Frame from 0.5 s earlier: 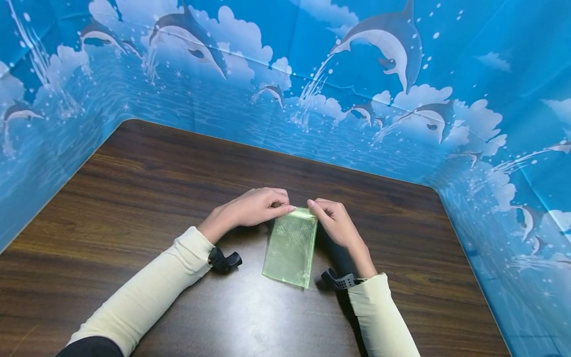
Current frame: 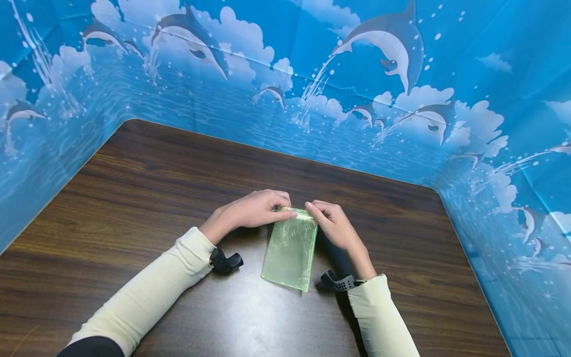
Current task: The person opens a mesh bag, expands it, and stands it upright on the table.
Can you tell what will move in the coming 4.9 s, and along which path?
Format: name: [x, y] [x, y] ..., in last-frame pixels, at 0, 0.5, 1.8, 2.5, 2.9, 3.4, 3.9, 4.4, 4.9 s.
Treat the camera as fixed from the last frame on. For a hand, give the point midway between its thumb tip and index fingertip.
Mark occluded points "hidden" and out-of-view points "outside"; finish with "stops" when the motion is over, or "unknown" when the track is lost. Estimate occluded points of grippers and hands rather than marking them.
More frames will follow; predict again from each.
green mesh drawstring bag: [291, 249] [289, 248] [291, 246] [295, 223] [296, 220] [288, 218] [294, 217] [298, 221] [302, 222]
left hand: [284, 220] [279, 216] [278, 214] [285, 201] [284, 198] [281, 189] [287, 212] [290, 218] [286, 221]
right hand: [306, 215] [306, 214] [305, 214] [302, 195] [301, 209] [297, 216] [299, 212] [299, 212] [292, 216]

